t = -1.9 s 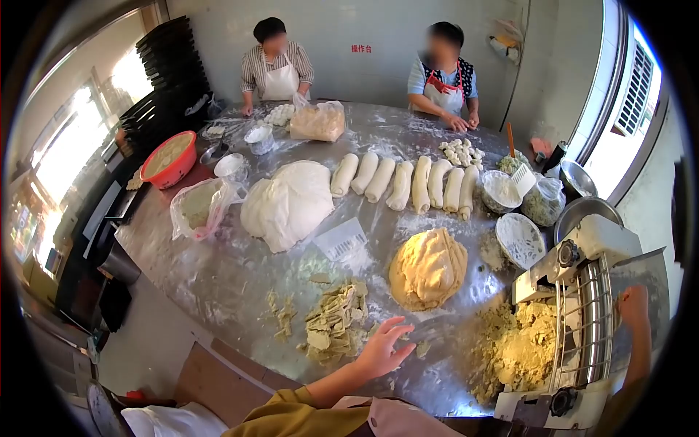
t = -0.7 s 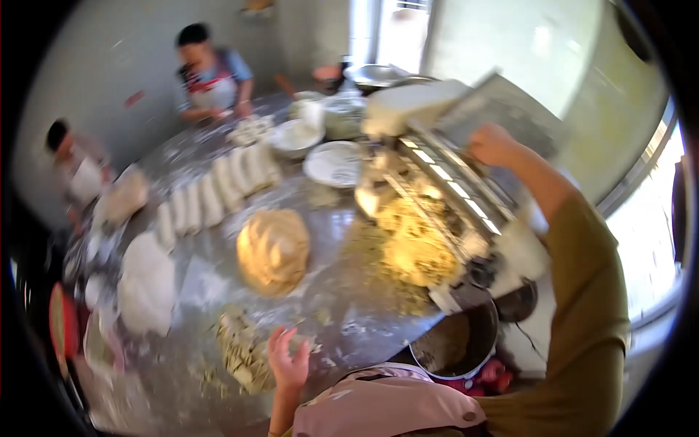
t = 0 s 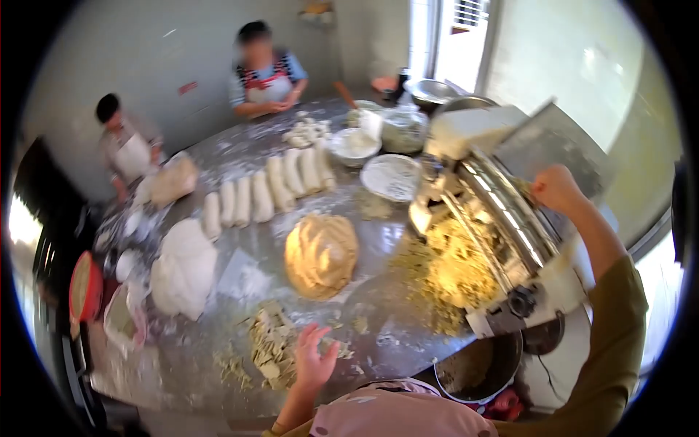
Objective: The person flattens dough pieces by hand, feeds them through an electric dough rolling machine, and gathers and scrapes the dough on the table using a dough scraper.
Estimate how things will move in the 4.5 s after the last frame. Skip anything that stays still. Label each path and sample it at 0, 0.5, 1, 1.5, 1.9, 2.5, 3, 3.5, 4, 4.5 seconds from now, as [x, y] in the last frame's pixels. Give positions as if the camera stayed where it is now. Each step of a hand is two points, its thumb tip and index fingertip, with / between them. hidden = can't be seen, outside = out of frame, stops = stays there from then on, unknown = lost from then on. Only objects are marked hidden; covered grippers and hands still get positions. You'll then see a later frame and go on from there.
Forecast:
flat green dough piece: hidden hidden hidden hidden [279, 363] [271, 361] [290, 350] [569, 198] [548, 208] [547, 216]
thin green dough slab: hidden hidden hidden hidden [262, 370] [264, 371] [249, 371] [266, 335] [299, 335] [313, 333]
left hand: [336, 345]/[326, 331] [303, 355]/[292, 343] [287, 356]/[279, 343] [264, 365]/[254, 354] [268, 378]/[250, 362] [268, 378]/[255, 361] [253, 374]/[250, 368] [269, 340]/[268, 334] [304, 339]/[303, 330] [318, 337]/[316, 330]
right hand: [533, 193]/[540, 192] [545, 176]/[543, 182] [603, 140]/[611, 142] [382, 219]/[385, 225] [296, 350]/[300, 332] [272, 369]/[285, 353] [302, 354]/[310, 336] [573, 207]/[583, 184] [550, 212]/[552, 200] [549, 221]/[546, 212]

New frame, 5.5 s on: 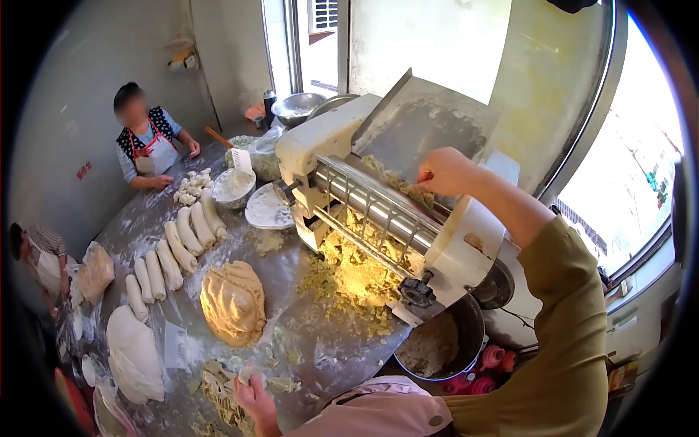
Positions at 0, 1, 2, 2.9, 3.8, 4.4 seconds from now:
thin green dough slab: [247, 375] [326, 264] [401, 153] [396, 172] [377, 155] [375, 161]
left hand: [252, 376]/[248, 367] [329, 274]/[330, 262] [245, 353]/[251, 350] [252, 354]/[256, 351] [247, 362]/[250, 359] [248, 368]/[252, 365]
right hand: [424, 189]/[424, 186] [346, 246]/[335, 220] [407, 151]/[404, 140] [401, 168]/[398, 161] [383, 142]/[389, 144] [378, 147]/[380, 145]

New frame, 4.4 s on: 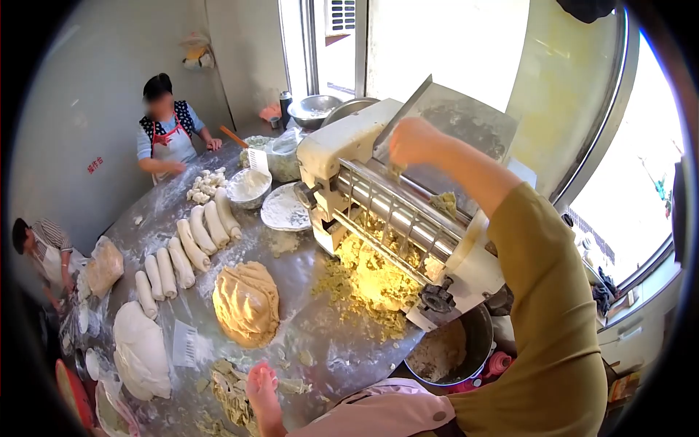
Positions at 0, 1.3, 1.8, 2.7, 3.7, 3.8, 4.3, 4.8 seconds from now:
thin green dough slab: [396, 167] [462, 174] [438, 180] [446, 185] [432, 193] stops
left hand: [261, 369]/[265, 366] [276, 361]/[276, 357] [277, 361]/[276, 356] [283, 356]/[282, 352] [283, 359]/[281, 354] [282, 359]/[281, 354] [277, 366]/[274, 361] [277, 366]/[274, 360]
right hand: [400, 153]/[402, 151] [460, 171]/[455, 167] [437, 177]/[435, 177] [448, 184]/[447, 177] [436, 191]/[430, 188] [434, 191]/[431, 189] [437, 182]/[435, 178] [437, 188]/[429, 188]

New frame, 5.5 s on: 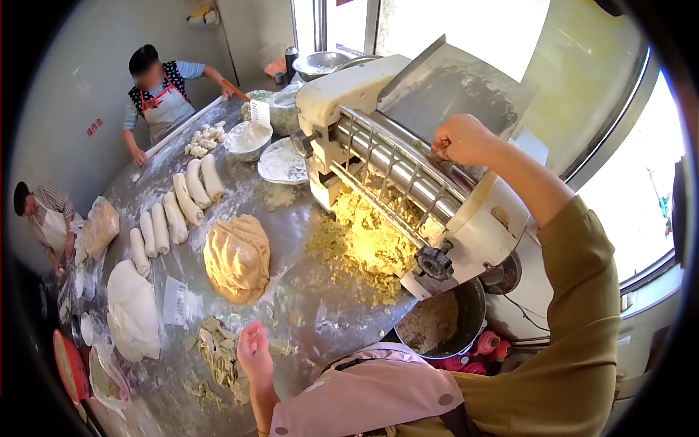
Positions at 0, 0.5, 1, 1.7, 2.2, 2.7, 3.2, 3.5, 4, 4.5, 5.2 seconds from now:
small rounded green dough piece: [282, 347] [282, 347] [282, 347] [270, 346] [274, 352] [275, 302] [447, 135] [444, 151] stops
floury clump of green dough scraps: hidden hidden [198, 350] [205, 341] [199, 356] [194, 361] [207, 258] [370, 62] [443, 92] [420, 117] [418, 125]
left hand: [261, 331]/[258, 325] [255, 334]/[252, 328] [246, 358]/[240, 352] [218, 346]/[191, 337] [188, 354]/[194, 350] [177, 361]/[185, 350] [187, 251]/[200, 227] [394, 92]/[381, 59] [442, 117]/[441, 96] [404, 106]/[393, 76] [228, 302]/[220, 291]
right hand: [440, 151]/[436, 148] [411, 128]/[425, 125] [432, 102]/[418, 89] [262, 360]/[252, 336] [267, 363]/[266, 349] [270, 312]/[268, 299] [457, 137]/[453, 118] [467, 92]/[459, 80] [447, 98]/[447, 84] [425, 112]/[433, 105] [426, 115]/[432, 110]

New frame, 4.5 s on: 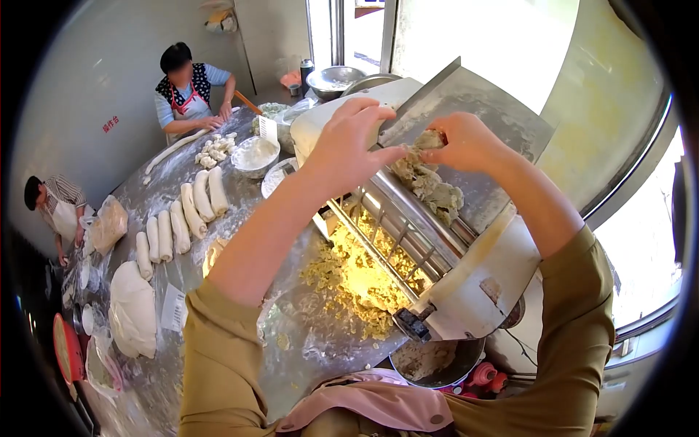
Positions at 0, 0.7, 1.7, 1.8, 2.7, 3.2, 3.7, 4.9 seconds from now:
floury clump of green dough scraps: [419, 160] [417, 168] [412, 175] [412, 174] [403, 172] [409, 180] [416, 188] [401, 183]
left hand: [396, 152]/[387, 115] [213, 328]/[206, 317] [213, 350]/[213, 345] [210, 351]/[210, 345] [213, 361]/[212, 356] [221, 359]/[220, 354] [224, 359]/[224, 353] [228, 355]/[226, 349]
right hand: [424, 155]/[437, 145] [427, 158]/[435, 151] [423, 170]/[441, 171] [422, 158]/[437, 163] [415, 174]/[413, 153] [416, 178]/[405, 170] [413, 182]/[409, 175] [443, 180]/[431, 180]

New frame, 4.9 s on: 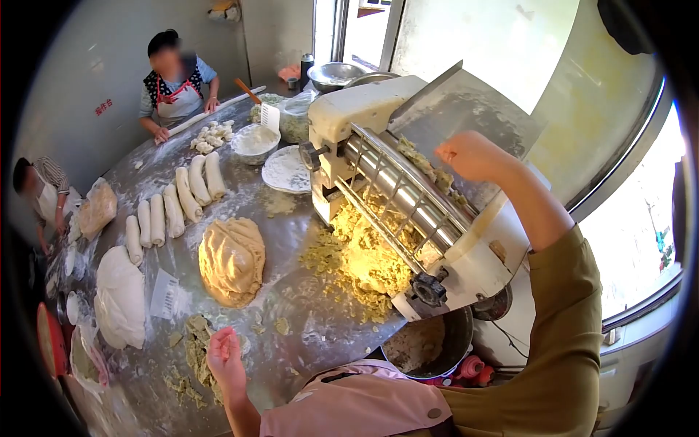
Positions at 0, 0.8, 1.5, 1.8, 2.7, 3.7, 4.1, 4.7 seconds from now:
floury clump of green dough scraps: [421, 162] [421, 162] [446, 178] [446, 180] [452, 191] hidden hidden hidden
left hand: [232, 336]/[230, 330] [229, 343]/[226, 337] [239, 335]/[237, 329] [242, 338]/[240, 332] [246, 349]/[244, 342] [203, 375]/[196, 370] [203, 389]/[186, 381] [194, 367]/[189, 360]
right hand: [451, 161]/[440, 161] [430, 140]/[413, 131] [447, 177]/[443, 164] [446, 179]/[447, 165] [443, 170]/[435, 170] [395, 209]/[399, 202] [243, 355]/[243, 341] [217, 345]/[225, 333]

